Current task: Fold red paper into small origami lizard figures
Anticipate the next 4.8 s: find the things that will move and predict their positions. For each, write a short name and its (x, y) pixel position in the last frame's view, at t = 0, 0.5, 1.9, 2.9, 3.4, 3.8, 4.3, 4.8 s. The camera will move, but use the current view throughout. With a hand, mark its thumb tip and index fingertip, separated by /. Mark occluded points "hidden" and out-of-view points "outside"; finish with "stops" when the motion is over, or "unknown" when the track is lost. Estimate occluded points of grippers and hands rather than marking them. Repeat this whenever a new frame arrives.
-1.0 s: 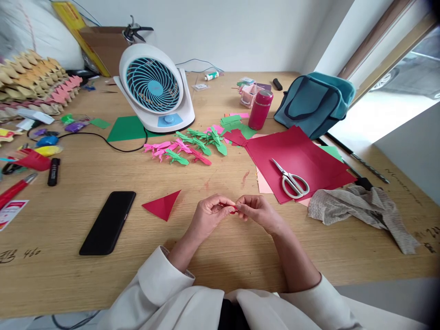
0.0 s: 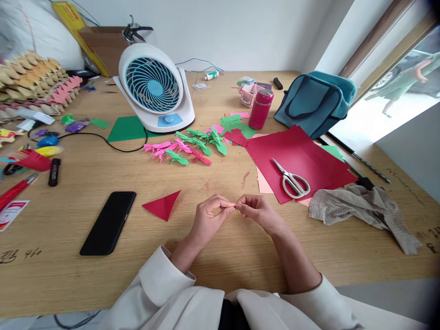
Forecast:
left hand: (234, 208)/(235, 209) (228, 206)/(231, 209) (226, 200)/(225, 205) (221, 194)/(224, 193) (230, 209)/(229, 211) (226, 207)/(227, 206) (230, 212)/(226, 210) (228, 210)/(227, 209)
right hand: (234, 206)/(238, 211) (236, 200)/(238, 206) (242, 196)/(239, 197) (235, 200)/(231, 205) (238, 201)/(235, 201) (252, 200)/(247, 200) (250, 208)/(245, 205) (255, 205)/(249, 204)

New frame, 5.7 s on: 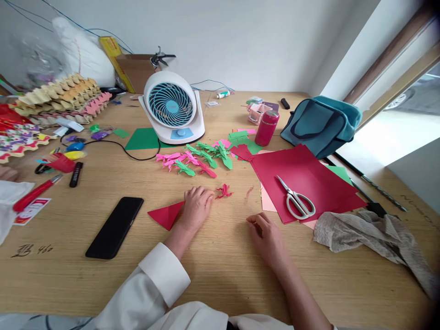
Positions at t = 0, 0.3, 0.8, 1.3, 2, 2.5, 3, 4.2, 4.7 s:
folded red paper triangle: (166, 215) (166, 215) (166, 215) (166, 215) (166, 215) (166, 215) (167, 215) (229, 212) (228, 212)
left hand: (212, 197)/(213, 197) (215, 199)/(216, 200) (215, 204)/(220, 199) (215, 206)/(221, 199) (213, 204)/(217, 198) (216, 211)/(218, 211) (171, 216)/(172, 207) (236, 216)/(237, 213) (234, 218)/(234, 209)
right hand: (252, 225)/(247, 225) (250, 226)/(245, 226) (241, 213)/(232, 206) (235, 208)/(229, 194) (239, 206)/(232, 203) (239, 209)/(234, 211) (243, 213)/(237, 214) (240, 218)/(237, 215) (238, 218)/(239, 203)

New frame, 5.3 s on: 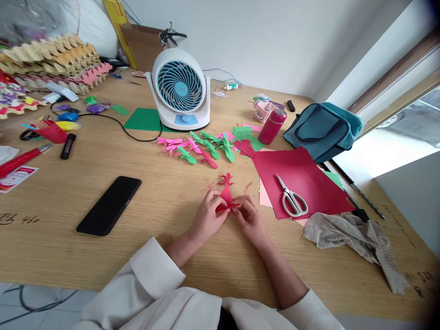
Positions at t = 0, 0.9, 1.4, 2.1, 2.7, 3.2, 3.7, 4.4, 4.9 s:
folded red paper triangle: (227, 199) (229, 215) (231, 217) (233, 220) (235, 219) (236, 224) (236, 224) (234, 224) (232, 225)
left hand: (226, 208)/(226, 208) (229, 232)/(230, 215) (222, 220)/(230, 215) (229, 226)/(236, 216) (229, 229)/(235, 215) (230, 235)/(235, 217) (230, 236)/(235, 218) (223, 222)/(231, 218) (222, 223)/(231, 216)
right hand: (234, 209)/(231, 207) (241, 222)/(230, 216) (249, 213)/(244, 222) (243, 214)/(241, 218) (250, 214)/(245, 216) (240, 220)/(247, 224) (247, 217)/(247, 225) (245, 216)/(246, 220) (239, 219)/(239, 218)

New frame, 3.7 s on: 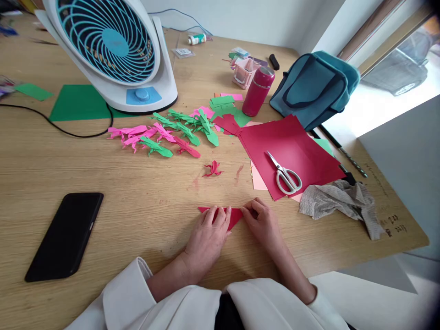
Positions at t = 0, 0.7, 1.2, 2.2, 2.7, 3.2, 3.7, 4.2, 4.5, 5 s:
left hand: (228, 230)/(230, 210) (218, 220)/(226, 213) stops
right hand: (243, 208)/(244, 216) (240, 207)/(242, 211) (235, 213)/(235, 212) (234, 224)/(227, 225) (237, 227)/(229, 226) (239, 227)/(230, 228) (234, 220)/(228, 213) (231, 212)/(229, 213) (232, 217)/(227, 216) (234, 223)/(225, 221)

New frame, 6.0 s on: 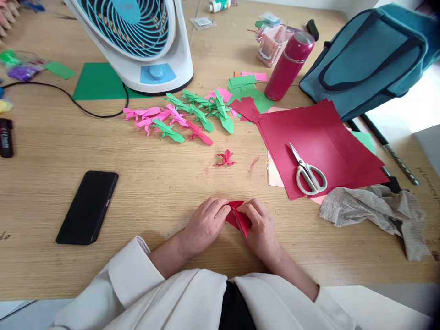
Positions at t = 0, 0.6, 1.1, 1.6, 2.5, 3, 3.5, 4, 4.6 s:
left hand: (227, 213)/(231, 212) (230, 216)/(235, 209) (227, 215)/(237, 205) stops
right hand: (240, 213)/(236, 216) (245, 208)/(241, 211) (250, 211)/(243, 210) (246, 215)/(238, 211) (252, 219)/(241, 211) (254, 219)/(243, 210) (256, 219)/(243, 211) (254, 225)/(242, 217) (253, 224)/(242, 219)

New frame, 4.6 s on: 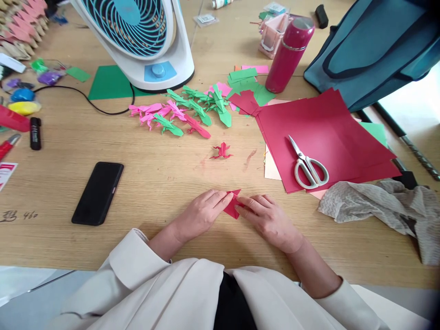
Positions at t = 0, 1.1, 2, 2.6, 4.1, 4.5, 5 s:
left hand: (220, 206)/(234, 196) (220, 209)/(235, 198) (221, 214)/(236, 203) (220, 213)/(235, 200) (220, 222)/(239, 215) (219, 217)/(233, 209) (228, 201)/(220, 191)
right hand: (245, 216)/(235, 210) (248, 221)/(235, 210) (250, 208)/(238, 198) (252, 209)/(240, 202) (251, 215)/(235, 203) (249, 217)/(234, 208) (247, 219)/(231, 209)

